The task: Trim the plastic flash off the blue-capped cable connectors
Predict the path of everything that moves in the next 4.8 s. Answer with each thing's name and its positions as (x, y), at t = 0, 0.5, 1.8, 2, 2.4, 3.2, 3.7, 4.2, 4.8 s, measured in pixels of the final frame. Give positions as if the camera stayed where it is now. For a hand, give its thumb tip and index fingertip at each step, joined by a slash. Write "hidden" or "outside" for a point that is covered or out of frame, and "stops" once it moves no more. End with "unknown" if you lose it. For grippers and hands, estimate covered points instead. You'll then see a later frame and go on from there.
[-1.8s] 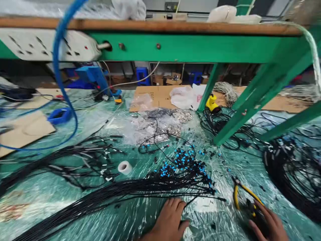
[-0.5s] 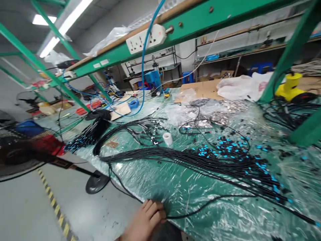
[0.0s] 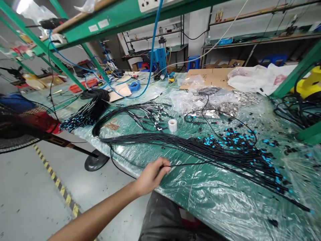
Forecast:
black cable with blue-capped connector: (163, 166) (162, 173) (210, 164) (225, 169) (197, 158) (193, 153) (195, 154) (194, 156) (194, 157)
black-handled cutters with yellow collars: hidden outside outside outside (231, 138) (240, 137) (228, 145) (219, 148) (222, 148)
left hand: (168, 166)/(169, 167) (203, 189)/(202, 187) outside (251, 129)/(242, 132) (205, 122)/(203, 123) (198, 120)/(197, 120) (202, 123)/(202, 123) (205, 128)/(207, 129) (208, 132)/(209, 133)

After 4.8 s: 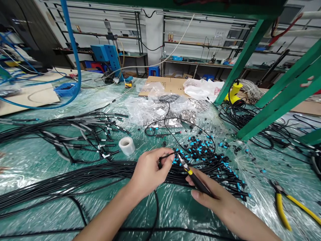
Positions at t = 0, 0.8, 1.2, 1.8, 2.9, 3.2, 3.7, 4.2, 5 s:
right hand: (192, 188)/(188, 168) (192, 190)/(189, 167) (192, 193)/(188, 167) (193, 196)/(188, 167) (190, 192)/(187, 169) (188, 189)/(184, 183) (187, 190)/(183, 185) (184, 187)/(183, 189) (186, 181)/(188, 190)

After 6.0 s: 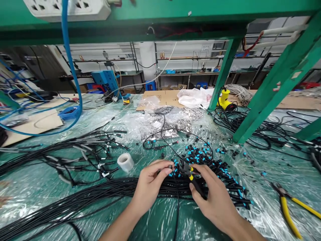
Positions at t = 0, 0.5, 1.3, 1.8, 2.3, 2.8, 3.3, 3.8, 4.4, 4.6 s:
black cable with blue-capped connector: (178, 211) (183, 214) (186, 215) (187, 216) (187, 216) (182, 218) (177, 221) (172, 223) stops
black-handled cutters with yellow collars: (193, 176) (189, 179) (186, 179) (186, 177) (188, 176) (192, 173) (189, 174) (191, 178) (190, 174) (190, 174)
left hand: (171, 169)/(174, 166) (172, 170)/(176, 164) (171, 168)/(172, 163) (172, 167)/(173, 162) (171, 166)/(171, 160) (173, 168)/(177, 162) (171, 165)/(175, 163) (174, 167)/(173, 182) stops
right hand: (194, 185)/(190, 168) (189, 186)/(188, 166) (187, 185)/(183, 167) (187, 183)/(184, 168) (189, 185)/(187, 164) (194, 180)/(190, 158) (190, 181)/(186, 161) (190, 187)/(183, 172) (190, 182)/(189, 159) (190, 182)/(188, 159)

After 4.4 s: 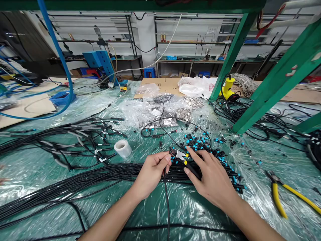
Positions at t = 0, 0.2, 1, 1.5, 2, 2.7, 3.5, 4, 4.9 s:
black cable with blue-capped connector: (168, 206) (168, 207) (162, 210) (162, 208) (159, 210) (164, 209) (164, 208) (167, 207) (159, 209)
left hand: (172, 153)/(170, 167) (172, 154)/(171, 168) (173, 158)/(172, 169) (171, 154)/(169, 166) (171, 161)/(168, 171) (171, 155)/(170, 167) (172, 155)/(171, 165) (174, 156)/(173, 168) (170, 153)/(173, 157)
right hand: (188, 168)/(187, 147) (188, 169)/(186, 147) (192, 167)/(180, 168) (188, 168)/(188, 147) (189, 170)/(185, 150) (186, 173)/(182, 157) (188, 169)/(188, 148) stops

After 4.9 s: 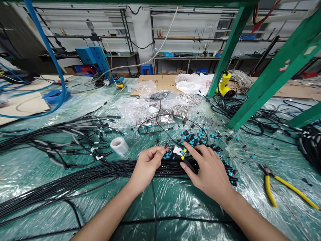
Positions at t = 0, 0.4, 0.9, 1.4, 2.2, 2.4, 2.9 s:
black cable with blue-capped connector: (155, 203) (144, 206) (140, 208) (145, 206) (148, 204) stops
black-handled cutters with yellow collars: (186, 157) (186, 156) (182, 162) stops
left hand: (166, 149)/(169, 153) (163, 150)/(167, 157) (161, 156)/(163, 164) (166, 150)/(167, 149) stops
right hand: (184, 163)/(185, 143) (185, 164)/(183, 143) (182, 171)/(177, 150) (184, 169)/(179, 153) (181, 169)/(180, 148) (182, 169)/(180, 150) (182, 169)/(179, 151)

